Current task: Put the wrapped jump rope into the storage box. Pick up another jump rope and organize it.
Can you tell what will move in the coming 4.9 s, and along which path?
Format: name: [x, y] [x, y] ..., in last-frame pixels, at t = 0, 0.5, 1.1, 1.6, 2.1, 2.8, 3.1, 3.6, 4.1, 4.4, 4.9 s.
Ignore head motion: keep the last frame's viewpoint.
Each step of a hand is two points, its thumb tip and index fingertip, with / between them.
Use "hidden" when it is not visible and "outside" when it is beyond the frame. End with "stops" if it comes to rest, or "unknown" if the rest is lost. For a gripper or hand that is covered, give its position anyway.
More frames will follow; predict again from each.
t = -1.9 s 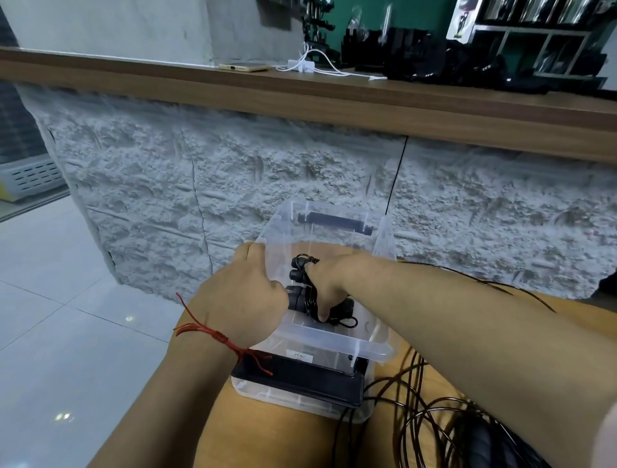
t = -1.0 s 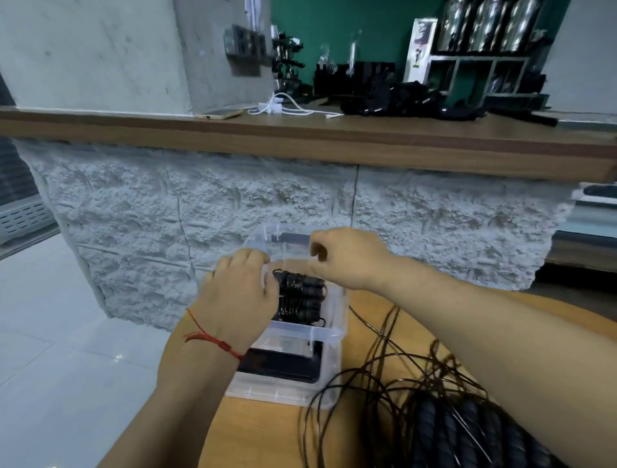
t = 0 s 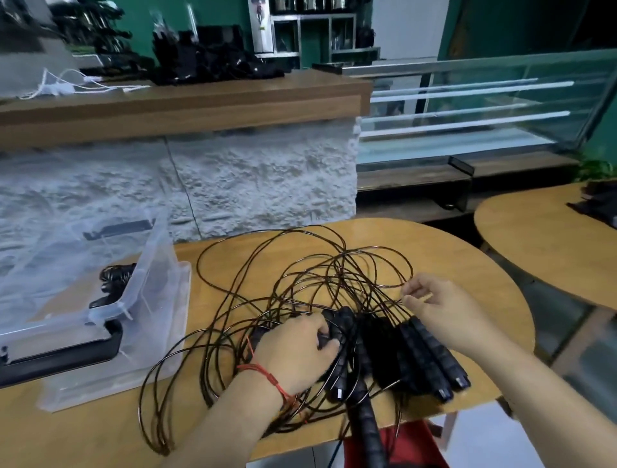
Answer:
black jump rope with foam handles: hidden hidden hidden hidden hidden hidden hidden [241, 208] [228, 151] [200, 163] [230, 113]
tangled bunch of black jump ropes: [347, 343] [331, 343] [329, 331] [327, 328] [335, 333] [311, 336] stops
left hand: [340, 334]/[330, 325] [367, 395]/[349, 368] [296, 217]/[292, 226] [250, 239]/[246, 221] [303, 317]/[303, 306] [230, 284]/[229, 265] [209, 295]/[221, 278] [208, 165]/[217, 139] [261, 188]/[257, 186] [194, 118]/[202, 143] outside
right hand: [403, 292]/[404, 294] [415, 352]/[413, 331] [421, 336]/[430, 312] [399, 349]/[405, 326] [416, 353]/[428, 330] [377, 341]/[379, 324] [367, 342]/[365, 325] [243, 280]/[246, 290] [214, 27]/[192, 61] [200, 106]/[212, 81] [234, 173]/[235, 208]

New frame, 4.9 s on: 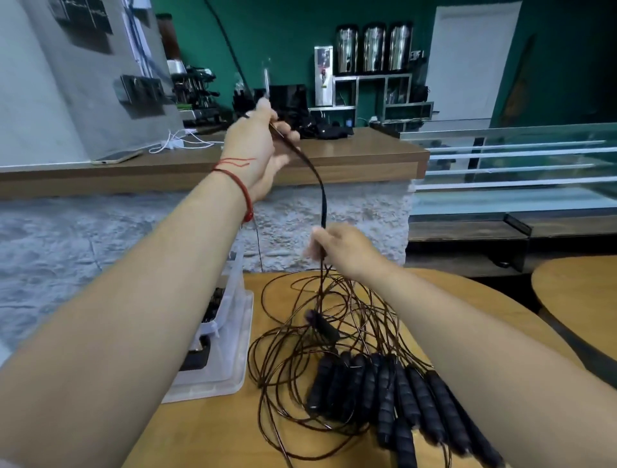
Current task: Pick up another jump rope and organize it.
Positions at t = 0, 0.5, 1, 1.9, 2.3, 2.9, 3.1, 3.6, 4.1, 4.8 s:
black jump rope with foam handles: [320, 188] [328, 175] [313, 180] [333, 192] [319, 214] [315, 183] [318, 169] [316, 143] [323, 186] [324, 210]
left hand: [264, 101]/[280, 118] [345, 201]/[342, 217] [319, 121]/[328, 133] [300, 22]/[298, 52] [344, 188]/[341, 190] [285, 123]/[297, 138] [297, 104]/[309, 120] [281, 67]/[293, 81] [279, 90]/[290, 109] [298, 123]/[308, 134]
right hand: [315, 229]/[312, 256] [319, 90]/[310, 111] [324, 170]/[315, 179] [318, 106]/[311, 127] [333, 20]/[325, 33] [342, 162]/[342, 163] [324, 196]/[334, 158] [331, 199]/[341, 222] [353, 61]/[338, 75] [341, 75]/[348, 98]

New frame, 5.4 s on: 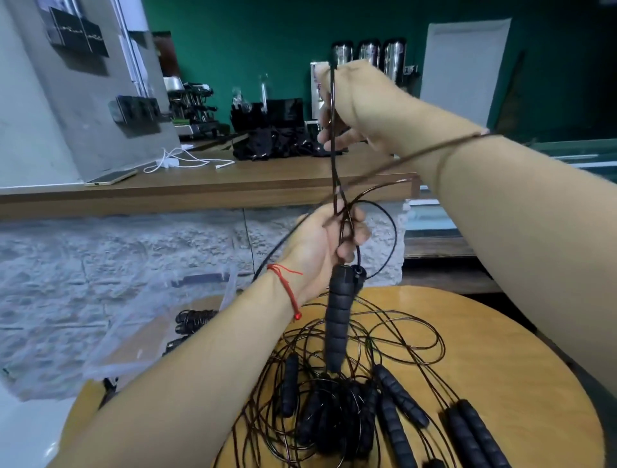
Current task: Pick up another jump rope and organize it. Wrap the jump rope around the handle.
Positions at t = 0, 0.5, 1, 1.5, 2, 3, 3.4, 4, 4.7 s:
black jump rope with foam handles: [342, 299] [345, 293] [372, 252] [414, 236] [367, 282] [332, 326] [332, 298] [337, 303] [335, 306]
left hand: [340, 207]/[359, 222] [307, 189]/[307, 198] [302, 178]/[317, 178] [292, 310]/[286, 325] [345, 290]/[358, 302] [301, 320]/[324, 320] [310, 301]/[317, 334] [309, 302]/[326, 306] [329, 322]/[321, 299]
right hand: [329, 76]/[322, 101] [326, 186]/[331, 155] [327, 214]/[325, 227] [392, 199]/[388, 210] [343, 240]/[338, 239] [350, 295]/[336, 301] [353, 275]/[345, 275] [360, 284]/[356, 284] [349, 279]/[345, 283]

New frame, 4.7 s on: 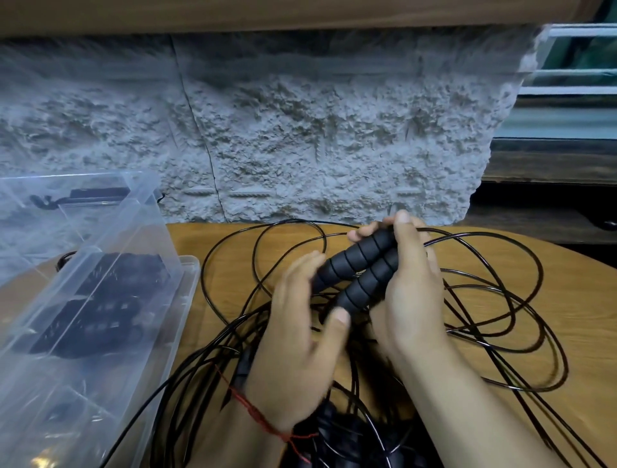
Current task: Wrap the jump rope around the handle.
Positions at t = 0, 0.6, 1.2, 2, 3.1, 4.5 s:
black jump rope with foam handles: [357, 272] [282, 268] [262, 273] [209, 279] [211, 171] [321, 280]
left hand: [340, 306]/[325, 254] [294, 293]/[283, 291] [311, 300]/[310, 285] [247, 266]/[248, 265] [238, 148]/[236, 174] [351, 292]/[318, 300]
right hand: [396, 214]/[382, 221] [362, 231]/[361, 245] [342, 238]/[350, 261] [317, 289]/[360, 298] [411, 224]/[429, 236] [375, 166]/[397, 197]

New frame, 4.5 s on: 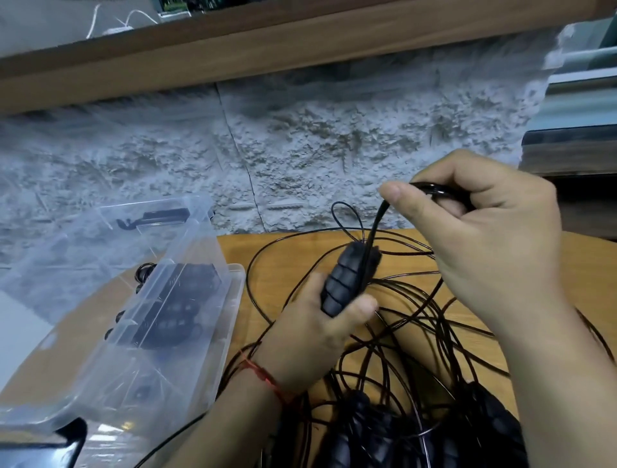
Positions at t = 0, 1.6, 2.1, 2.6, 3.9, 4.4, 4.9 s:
black jump rope with foam handles: [347, 282] [253, 279] [259, 283] [259, 279] [365, 343] [259, 281] [254, 271]
right hand: [385, 187]/[408, 210] [318, 291]/[309, 278] [332, 295]/[324, 292] [292, 336]/[312, 335] [334, 307]/[358, 307] [318, 290]/[329, 313] [312, 299]/[320, 325]

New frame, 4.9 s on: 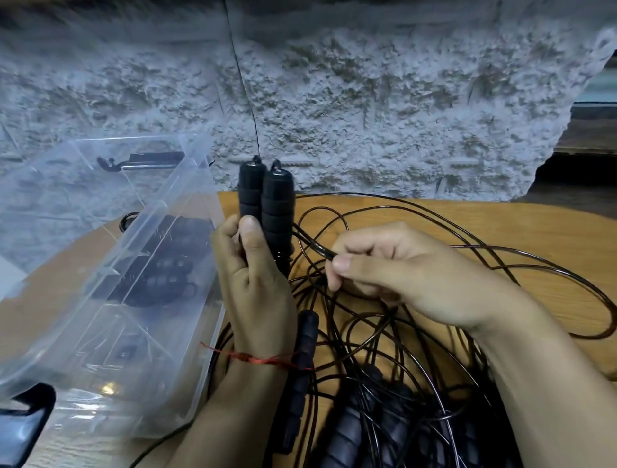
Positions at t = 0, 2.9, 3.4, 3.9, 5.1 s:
black jump rope with foam handles: [267, 224] [285, 252] [285, 242] [313, 229] [322, 216]
right hand: [337, 261]/[344, 292] [335, 244]/[341, 259] [299, 280]/[318, 294] [319, 238]/[311, 242] [359, 228]/[341, 244]

